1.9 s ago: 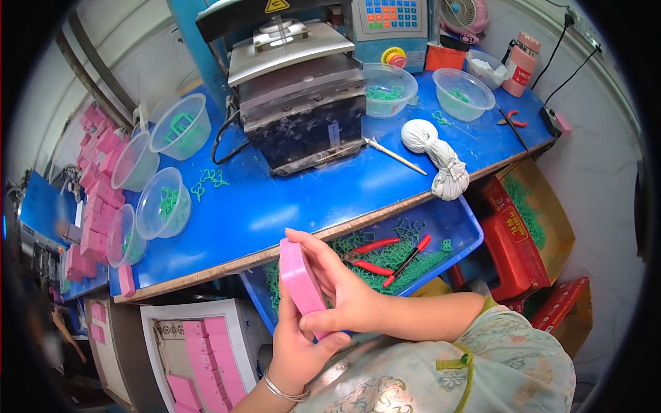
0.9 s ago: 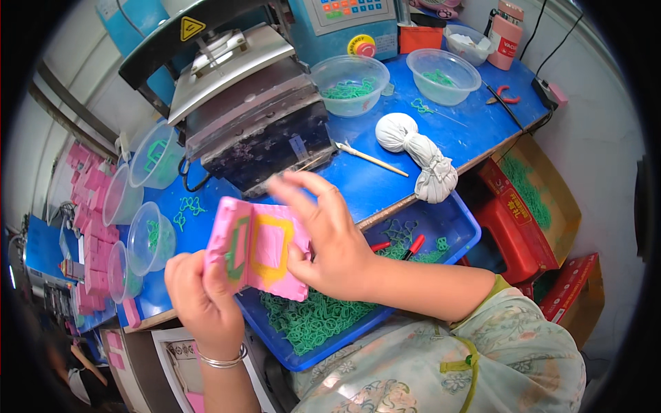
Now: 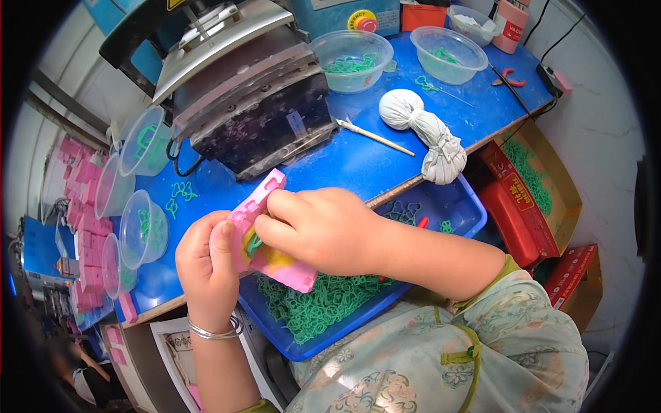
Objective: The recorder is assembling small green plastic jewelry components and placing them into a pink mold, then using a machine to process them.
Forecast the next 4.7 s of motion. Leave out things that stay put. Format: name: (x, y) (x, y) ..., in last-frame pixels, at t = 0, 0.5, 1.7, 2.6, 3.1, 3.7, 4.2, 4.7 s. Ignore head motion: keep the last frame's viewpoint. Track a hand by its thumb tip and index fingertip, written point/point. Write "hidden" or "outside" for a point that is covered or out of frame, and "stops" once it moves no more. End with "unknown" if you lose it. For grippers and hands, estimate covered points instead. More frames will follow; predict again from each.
pink silicone mold: (266, 233) (268, 232) (283, 209) (285, 222) (285, 225) (298, 318) (328, 364) (315, 309)
green plastic frame: (254, 242) (267, 229) (299, 218) (84, 195) hidden hidden hidden hidden
left hand: (225, 222)/(236, 222) (218, 220)/(232, 218) (260, 256)/(266, 229) (84, 205)/(88, 203) (90, 202)/(92, 203) (312, 362)/(266, 272) (315, 398)/(321, 354) (312, 325)/(293, 294)
right hand: (281, 243)/(273, 228) (294, 248)/(286, 237) (327, 217)/(344, 222) (322, 248)/(303, 203) (320, 249)/(303, 209) (336, 323)/(324, 287) (377, 368)/(355, 345) (329, 300)/(321, 265)

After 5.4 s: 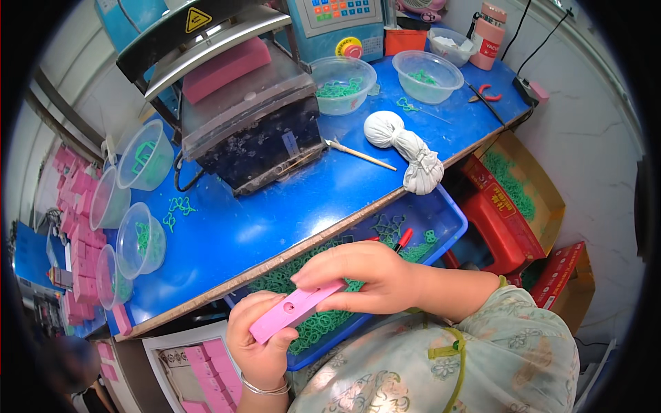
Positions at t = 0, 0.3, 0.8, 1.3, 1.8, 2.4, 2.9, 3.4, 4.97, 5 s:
pink silicone mold: (296, 310) (293, 315) (300, 337) (296, 296) (198, 308) (270, 254) (315, 301) (308, 312) hidden hidden
pink silicone mold: (226, 70) (226, 70) (226, 70) (226, 70) (236, 70) (302, 241) (250, 237) (250, 237) (215, 335) (198, 341)
clear plastic plate: (246, 103) (246, 103) (246, 103) (246, 103) (249, 108) (313, 308) (291, 262) (319, 284) (256, 97) (252, 104)
left hand: (308, 334)/(278, 300) (310, 333)/(270, 307) (315, 362)/(279, 326) (331, 329)/(282, 290) (166, 335)/(193, 273) (295, 288)/(239, 211) (342, 339)/(322, 300) (342, 336)/(318, 314) (235, 333)/(186, 334) (218, 340)/(169, 343)
right hand: (324, 311)/(305, 280) (317, 313)/(319, 289) (337, 344)/(310, 316) (307, 294)/(289, 283) (286, 84)/(253, 121) (354, 319)/(310, 304) (367, 339)/(337, 340) (367, 346)/(343, 347) (318, 64)/(304, 97) (316, 66)/(304, 100)

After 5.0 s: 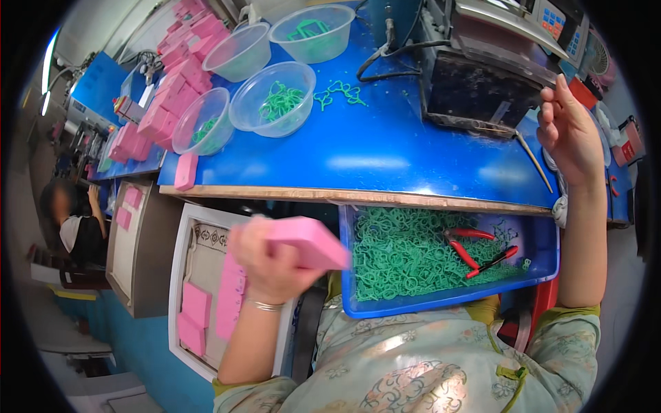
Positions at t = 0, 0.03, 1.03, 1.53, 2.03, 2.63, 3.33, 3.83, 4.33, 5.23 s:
pink silicone mold: (305, 244) (276, 240) (210, 244) stops
pink silicone mold: (196, 304) (196, 304) (197, 301) (199, 271) (507, 265) (484, 251) (502, 188) (488, 195) (484, 200) (550, 156)
green plastic frame: hidden hidden hidden hidden hidden hidden hidden (464, 221) (459, 220) (316, 150)
left hand: (322, 252)/(283, 228) (293, 249)/(243, 227) (212, 314)/(183, 290) (221, 292)/(174, 259) (367, 246)/(367, 161) (480, 315)/(439, 188) (437, 223)/(446, 220) (470, 231)/(456, 231) (449, 226)/(446, 228) (345, 176)/(349, 207)
right hand: (558, 77)/(538, 90) (558, 78)/(538, 92) (555, 74)/(534, 87) (493, 197)/(465, 195) (473, 302)/(445, 168) (444, 296)/(465, 165) (480, 214)/(497, 190) (478, 220)/(464, 221) (488, 221)/(459, 206) (534, 141)/(511, 126)

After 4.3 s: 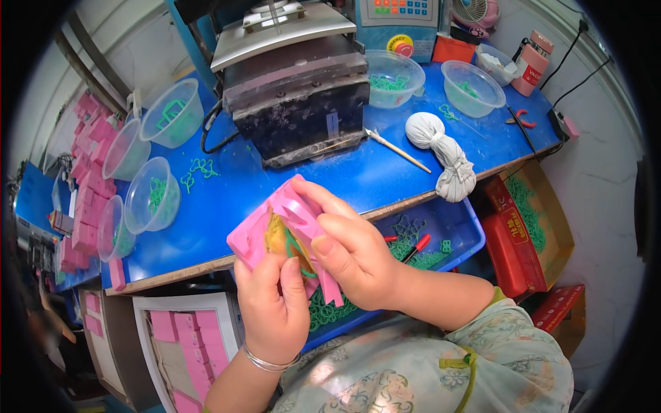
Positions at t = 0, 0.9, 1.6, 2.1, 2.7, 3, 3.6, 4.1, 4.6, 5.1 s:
pink silicone mold: (284, 240) (353, 175) (345, 182) (341, 181) (354, 316) (302, 307) (313, 318) (301, 309) (275, 317) (237, 298)
green plastic frame: (299, 255) (156, 248) (173, 215) hidden hidden hidden hidden hidden hidden hidden
left hand: (293, 262)/(296, 263) (185, 257)/(187, 281) (203, 233)/(200, 243) (86, 145)/(96, 145) (346, 333)/(333, 273) (296, 335)/(268, 296) (298, 354)/(289, 300) (283, 334)/(271, 293) (332, 357)/(259, 276) (184, 345)/(257, 259)
right hand: (311, 251)/(300, 240) (384, 131)/(348, 131) (380, 141)/(343, 139) (374, 140)/(337, 141) (316, 271)/(296, 310) (350, 332)/(322, 287) (338, 314)/(324, 294) (324, 324)/(304, 295) (336, 321)/(294, 290) (347, 46)/(308, 78)

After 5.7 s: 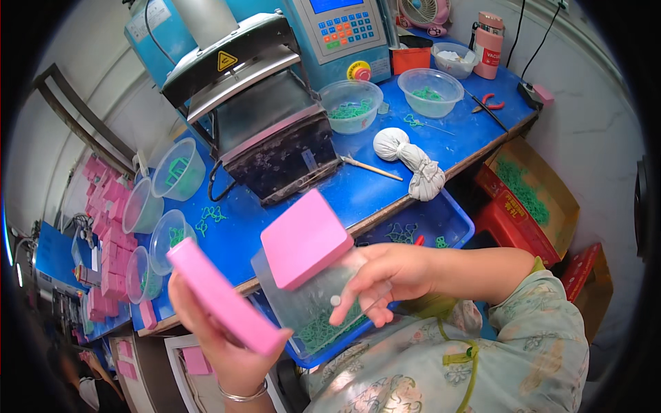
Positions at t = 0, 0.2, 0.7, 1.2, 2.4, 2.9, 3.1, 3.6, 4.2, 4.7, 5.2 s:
pink silicone mold: (306, 239) (302, 248) (284, 249) (266, 249) (266, 249) (279, 239) (280, 241) (281, 241) (275, 247) (199, 362) (202, 388)
pink silicone mold: (224, 296) (276, 259) (287, 270) (308, 321) (287, 220) (252, 108) (249, 106) (250, 113) stops
clear plastic plate: (315, 284) (317, 308) (336, 288) (315, 292) (311, 265) (266, 135) (264, 126) (262, 135) (245, 147) (262, 122) (268, 124)
left hand: (295, 330)/(181, 277) (301, 298)/(251, 227) (323, 315)/(273, 257) (338, 344)/(333, 332) (264, 268)/(220, 239) (300, 263)/(262, 215) (300, 264)/(262, 217) (298, 265)/(263, 217) (294, 271)/(258, 221) (214, 358)/(177, 366) (209, 393)/(203, 403)
right hand: (354, 286)/(320, 282) (344, 320)/(310, 296) (375, 332)/(340, 314) (373, 348)/(365, 354) (385, 278)/(335, 279) (307, 124)/(290, 127) (299, 112)/(291, 134) (285, 109)/(287, 142) (274, 109)/(273, 144) (296, 95)/(304, 130) (304, 95)/(305, 129)

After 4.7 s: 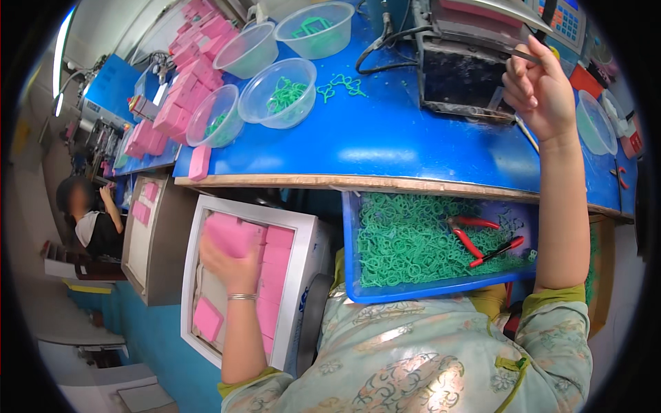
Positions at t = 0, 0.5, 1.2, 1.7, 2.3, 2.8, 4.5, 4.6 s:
pink silicone mold: (232, 235) (216, 262) stops
pink silicone mold: (208, 318) (205, 318) (189, 270) (476, 246) (463, 215) (453, 181) (458, 154) (458, 154)
green plastic frame: hidden hidden hidden hidden hidden (399, 169) (459, 178) (453, 175)
left hand: (251, 238)/(205, 231) (217, 266)/(203, 273) (206, 268)/(177, 269) (389, 231)/(380, 165) (446, 289)/(414, 194) (334, 174)/(357, 173) (426, 161)/(440, 145) (426, 164)/(437, 149)
right hand: (529, 38)/(526, 73) (531, 44)/(524, 73) (492, 143)/(452, 150) (474, 254)/(417, 177) (431, 265)/(457, 159) (490, 212)/(453, 142) (481, 214)/(491, 205) (476, 212)/(486, 200)

